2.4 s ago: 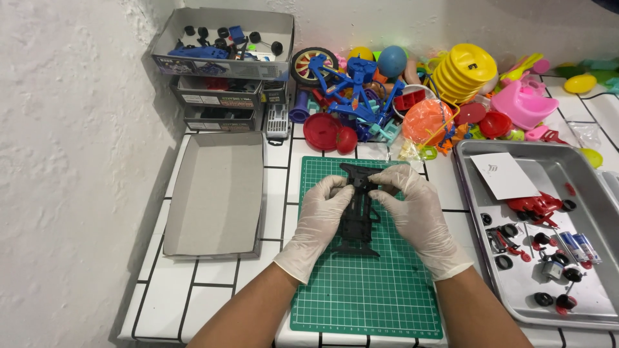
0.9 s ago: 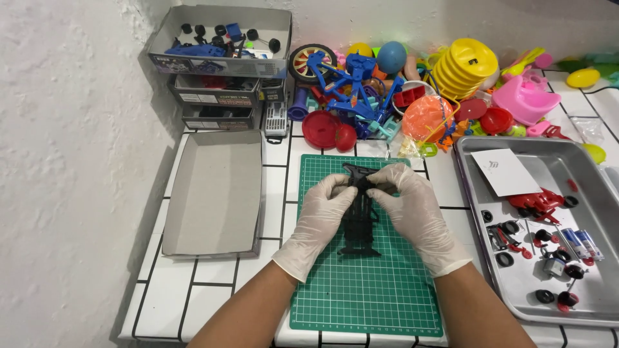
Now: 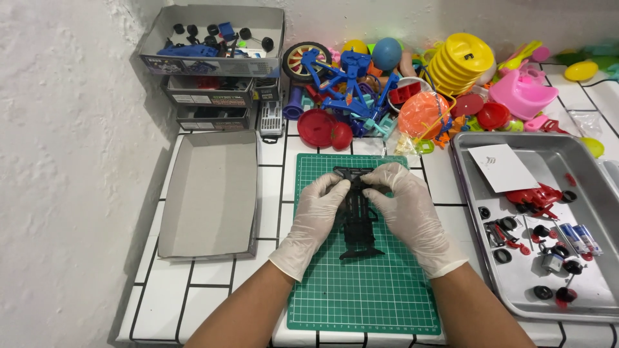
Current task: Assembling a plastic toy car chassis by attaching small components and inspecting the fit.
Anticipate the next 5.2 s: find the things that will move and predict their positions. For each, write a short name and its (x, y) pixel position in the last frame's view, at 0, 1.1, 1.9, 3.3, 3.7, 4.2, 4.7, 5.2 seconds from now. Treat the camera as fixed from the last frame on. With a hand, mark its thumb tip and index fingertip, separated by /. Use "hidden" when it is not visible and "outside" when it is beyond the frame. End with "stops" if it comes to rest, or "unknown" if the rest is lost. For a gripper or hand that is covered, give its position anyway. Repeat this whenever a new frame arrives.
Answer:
black toy car chassis: (357, 214) (353, 213) (352, 212) (347, 211) (347, 206) (355, 195) (354, 204) (355, 213)
left hand: (354, 182)/(354, 184) (348, 182)/(348, 187) (346, 181)/(347, 182) (346, 180)/(344, 176) (341, 177)/(343, 173) (355, 180)/(357, 164) (350, 183)/(350, 176) (357, 185)/(355, 182)
right hand: (364, 194)/(361, 179) (362, 188)/(369, 177) (363, 180)/(360, 183) (358, 183)/(358, 186) (359, 184)/(359, 179) (367, 189)/(371, 180) (365, 185)/(367, 178) (362, 184)/(363, 190)

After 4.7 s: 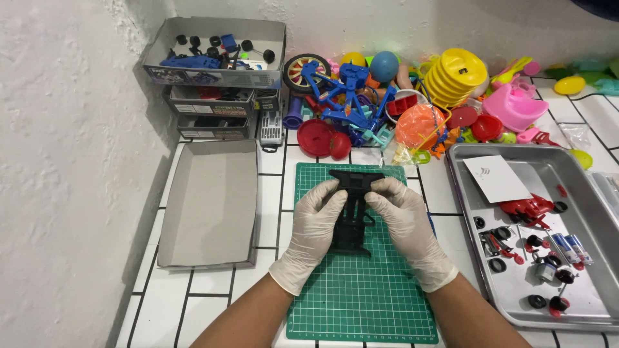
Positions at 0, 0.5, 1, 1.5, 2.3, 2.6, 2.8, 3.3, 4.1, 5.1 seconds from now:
black toy car chassis: (352, 213) (353, 222) (352, 223) (352, 220) (355, 219) (356, 219) (355, 218) (353, 215) (359, 219) (328, 188)
left hand: (347, 193)/(348, 185) (354, 194)/(353, 191) (345, 191)/(347, 194) (343, 190)/(345, 191) (352, 191)/(350, 187) (351, 190)/(349, 186) (352, 190)/(349, 187) (347, 186)/(344, 184) (352, 191)/(349, 190) (313, 170)/(313, 167)
right hand: (363, 195)/(364, 188) (360, 193)/(360, 199) (351, 190)/(350, 197) (364, 191)/(358, 194) (359, 194)/(352, 187) (358, 192)/(351, 186) (358, 191)/(353, 187) (361, 196)/(351, 182) (355, 198)/(351, 187) (350, 200)/(345, 185)

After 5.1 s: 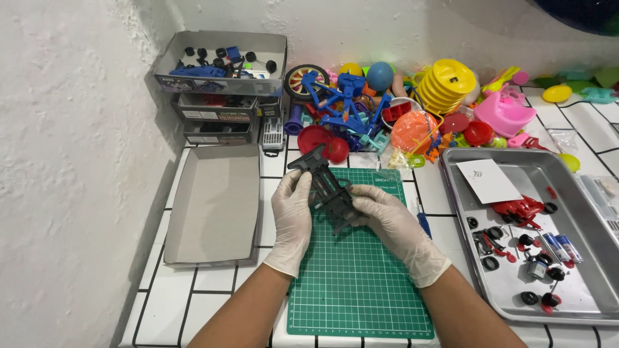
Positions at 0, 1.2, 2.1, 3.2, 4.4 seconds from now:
black toy car chassis: (327, 189) (339, 187) (337, 197) stops
left hand: (312, 172)/(312, 170) (340, 176)/(323, 162) (354, 191)/(348, 187) (356, 181)/(347, 165) (362, 178)/(346, 171)
right hand: (348, 200)/(343, 187) (365, 191)/(365, 172) (363, 190)/(358, 177) (372, 186)/(368, 176) (382, 182)/(379, 171)

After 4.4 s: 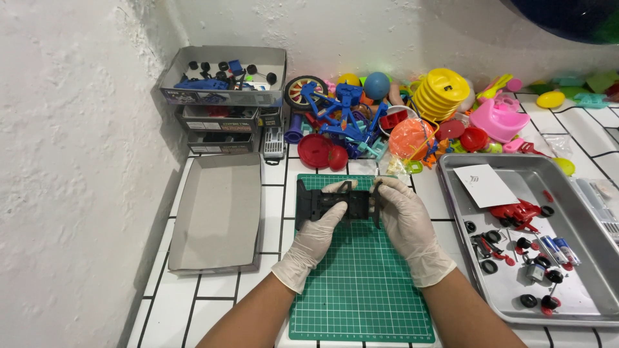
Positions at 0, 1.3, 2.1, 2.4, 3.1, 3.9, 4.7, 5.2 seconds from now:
small black wheel with metal axle: (519, 250) (519, 250) (519, 250) (519, 250) hidden hidden (518, 241) (486, 227)
left hand: (361, 184)/(346, 178) (353, 193)/(351, 177) (359, 198)/(339, 195) (354, 199)/(336, 197) (345, 202)/(339, 197) (344, 201)/(341, 201) (347, 202)/(345, 198) (368, 215)/(346, 195)
right hand: (381, 189)/(377, 177) (375, 189)/(373, 175) (362, 196)/(359, 180) (398, 177)/(394, 179) (536, 238)/(529, 241) (533, 243)/(528, 248) (522, 245)/(520, 238) (489, 240)/(485, 234)

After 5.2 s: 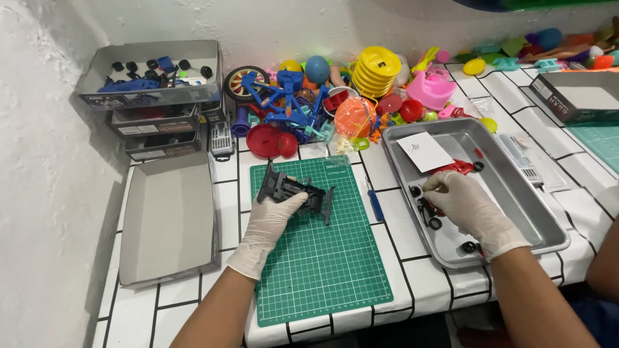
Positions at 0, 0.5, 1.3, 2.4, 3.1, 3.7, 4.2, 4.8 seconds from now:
black toy car chassis: (296, 193) (294, 193) (311, 199) (285, 191) stops
small black wheel with metal axle: (424, 189) (421, 177) (310, 157) (278, 172) (278, 172) (282, 175) (284, 177) (287, 174)
left hand: (316, 194)/(295, 179) (319, 198)/(298, 176) (280, 203)/(284, 192) (283, 175)/(278, 159) (283, 175)/(277, 161) (288, 177)/(281, 165) (289, 180)/(283, 171) (289, 178)/(287, 168)
right hand: (428, 200)/(425, 195) (425, 188)/(424, 178) (310, 165)/(312, 155) (299, 180)/(293, 171) (296, 180)/(293, 175) (300, 179)/(295, 175) (301, 183)/(299, 183) (307, 185)/(303, 185)

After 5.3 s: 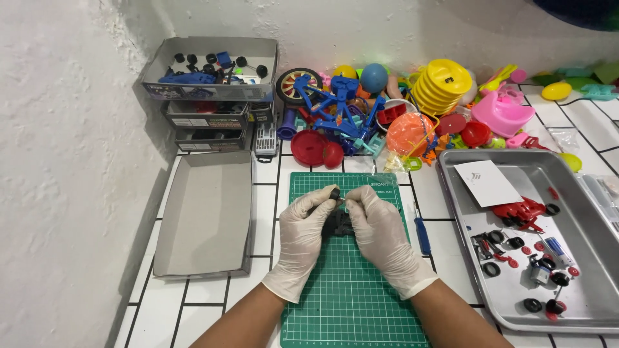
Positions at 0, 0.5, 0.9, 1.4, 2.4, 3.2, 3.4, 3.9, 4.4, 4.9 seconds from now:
small black wheel with metal axle: (336, 194) (338, 193) (324, 189) (324, 187) (334, 194) (377, 181) (396, 175) (369, 221) (350, 223) hidden
left hand: (336, 199)/(334, 186) (340, 198)/(338, 187) (327, 189)/(326, 187) (329, 193)/(312, 170) (339, 198)/(335, 180) (357, 216)/(354, 179) (365, 245)/(362, 192) (367, 225)/(370, 203) (364, 221)/(367, 225) (354, 213)/(353, 219)
right hand: (352, 205)/(347, 205) (349, 199)/(347, 196) (366, 199)/(356, 177) (353, 195)/(351, 185) (358, 194)/(359, 176) (376, 182)/(378, 167) (389, 174)/(392, 161) (365, 238)/(368, 217) (411, 256)/(409, 235) (546, 286)/(540, 261)

